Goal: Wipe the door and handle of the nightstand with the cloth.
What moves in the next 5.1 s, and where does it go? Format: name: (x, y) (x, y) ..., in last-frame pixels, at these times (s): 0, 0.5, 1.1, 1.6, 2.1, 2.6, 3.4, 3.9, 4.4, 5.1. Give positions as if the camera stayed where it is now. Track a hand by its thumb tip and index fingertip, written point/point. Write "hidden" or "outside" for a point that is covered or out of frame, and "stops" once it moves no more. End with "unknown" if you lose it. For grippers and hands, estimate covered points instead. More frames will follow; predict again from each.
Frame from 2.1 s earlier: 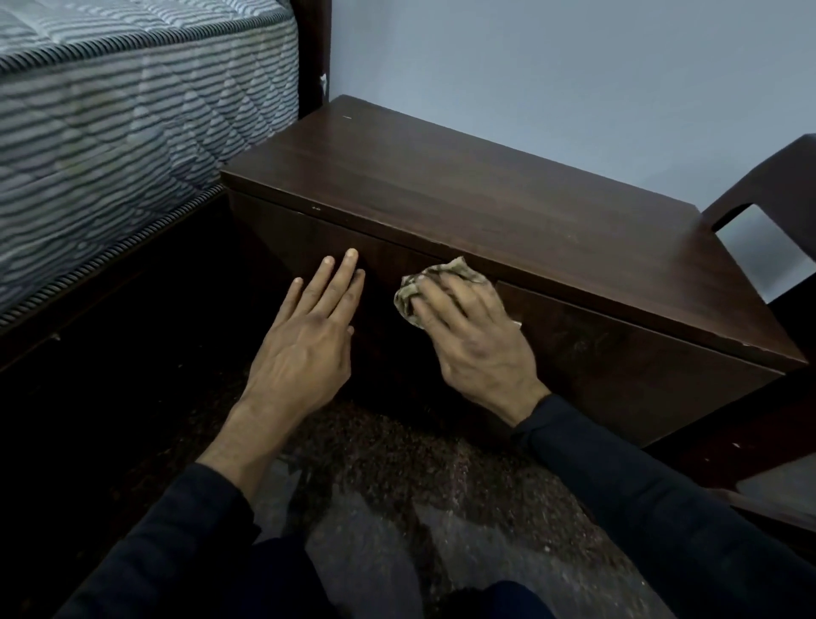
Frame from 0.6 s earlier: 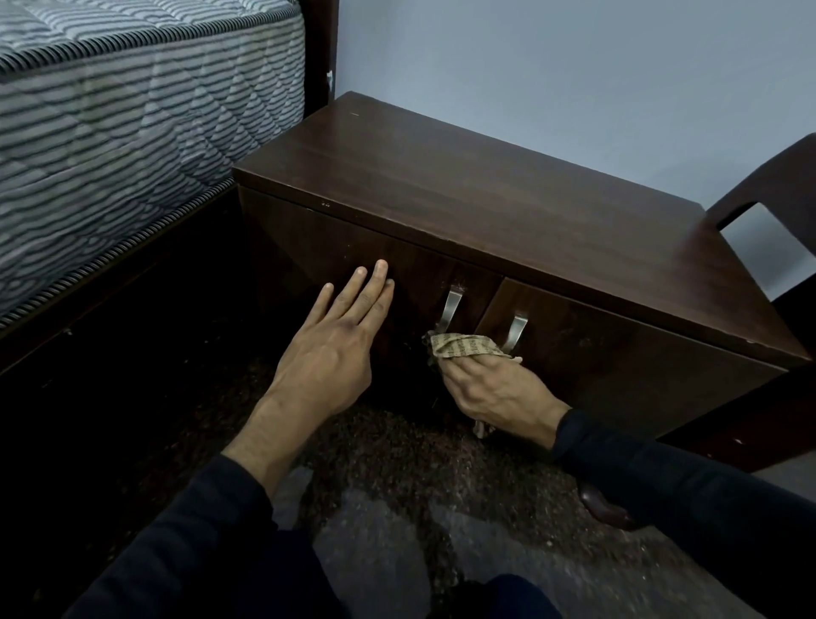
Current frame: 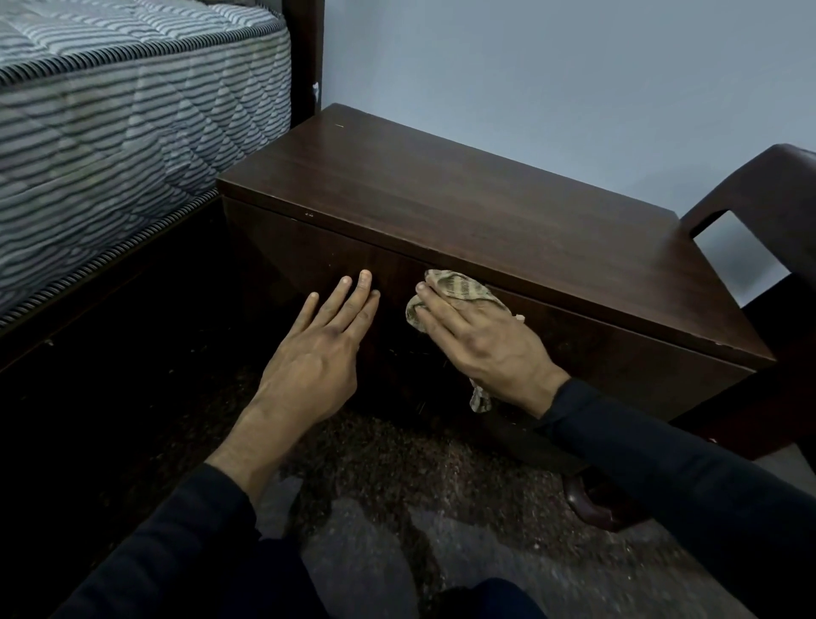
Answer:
striped beige cloth: (456, 299) (419, 309) (390, 337) (440, 367) (459, 343) (453, 347) (483, 382) (522, 374) (511, 349) (555, 323)
left hand: (346, 344)/(369, 286) (312, 338)/(337, 277) (287, 353)/(287, 300) (321, 368)/(341, 312) (350, 379)/(359, 321) (368, 383)/(368, 322) (374, 371)/(373, 321) (437, 365)/(470, 317) (424, 360)/(456, 310) (396, 352)/(439, 306)
right hand: (458, 325)/(431, 301) (419, 289)/(405, 281) (367, 356)/(342, 330) (457, 378)/(446, 358) (461, 355)/(451, 336) (466, 320)/(461, 305) (506, 361)/(489, 354) (525, 368)/(510, 359) (524, 348)/(513, 350) (558, 311)/(547, 297)

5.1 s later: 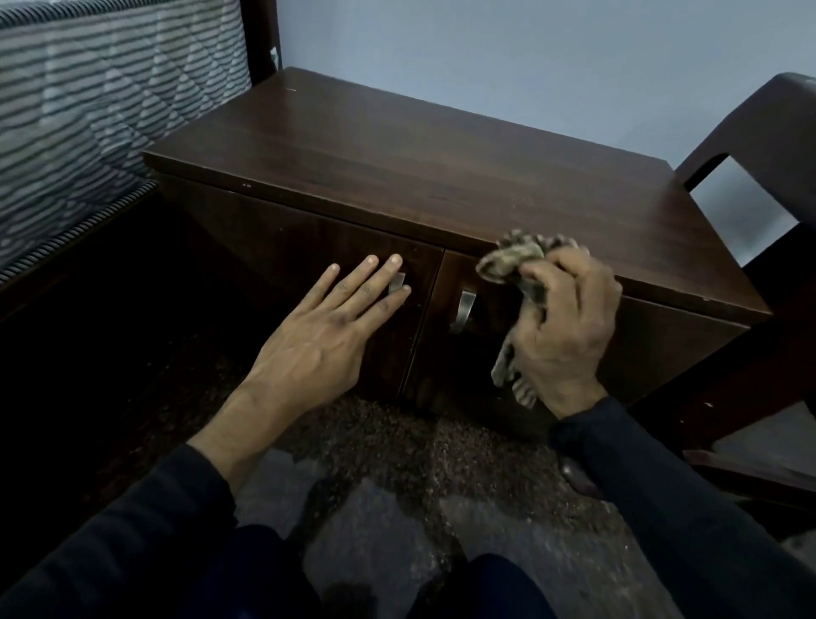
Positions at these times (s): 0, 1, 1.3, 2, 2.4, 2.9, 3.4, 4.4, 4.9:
striped beige cloth: (523, 287) (511, 337) (446, 259) (406, 372) (508, 339) (509, 256) (514, 366) (506, 326) (446, 341)
left hand: (358, 330)/(399, 278) (371, 330)/(381, 263) (345, 326)/(354, 260) (313, 330)/(320, 267) (400, 335)/(413, 265) (409, 305)/(417, 224) (414, 309)/(420, 230) (378, 329)/(375, 252) (351, 322)/(339, 247)
right hand: (526, 274)/(513, 259) (523, 313)/(502, 285) (450, 281)/(432, 240) (450, 366)/(426, 338) (583, 294)/(584, 237) (535, 286)/(526, 213) (552, 340)/(553, 297) (513, 352)/(484, 320) (436, 365)/(415, 339)

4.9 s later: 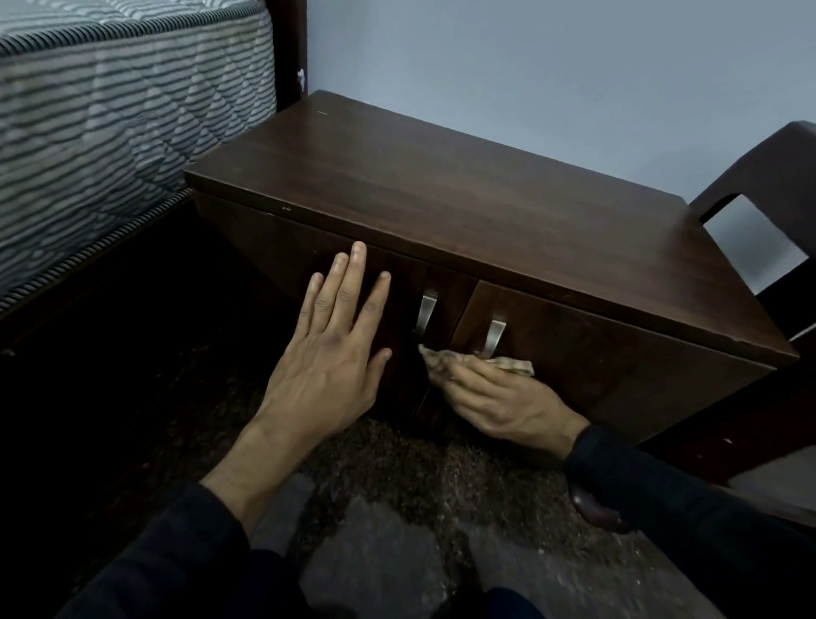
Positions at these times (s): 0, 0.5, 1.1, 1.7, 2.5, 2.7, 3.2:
striped beige cloth: (469, 366) (479, 328) (513, 362) (530, 342) (502, 363) (502, 377) (433, 341)
left hand: (380, 346)/(375, 272) (382, 343)/(379, 264) (405, 350)/(406, 276) (403, 346)/(392, 270) (401, 356)/(399, 284) (375, 354)/(375, 285) (350, 352)/(357, 296)
right hand: (458, 391)/(438, 363) (473, 360)/(455, 340) (536, 377)/(518, 367) (541, 361)/(513, 343) (532, 364)/(505, 355) (516, 389)/(493, 374) (445, 362)/(432, 353)

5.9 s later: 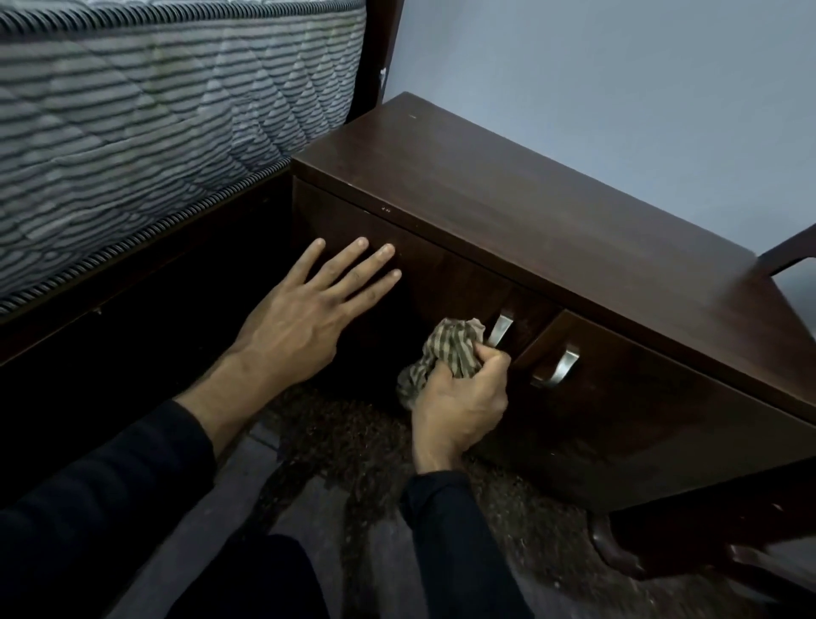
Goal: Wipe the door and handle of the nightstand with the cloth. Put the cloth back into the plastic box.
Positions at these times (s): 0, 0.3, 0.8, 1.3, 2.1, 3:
striped beige cloth: (444, 357) (476, 346) (479, 373) (396, 318) (814, 499) outside
left hand: (333, 318)/(389, 265) (378, 331)/(389, 272) (396, 334)/(413, 271) (317, 307)/(346, 237) outside outside
right hand: (463, 361)/(481, 344) (512, 358)/(483, 329) (479, 374)/(476, 367) (401, 320)/(405, 329) (810, 455)/outside outside

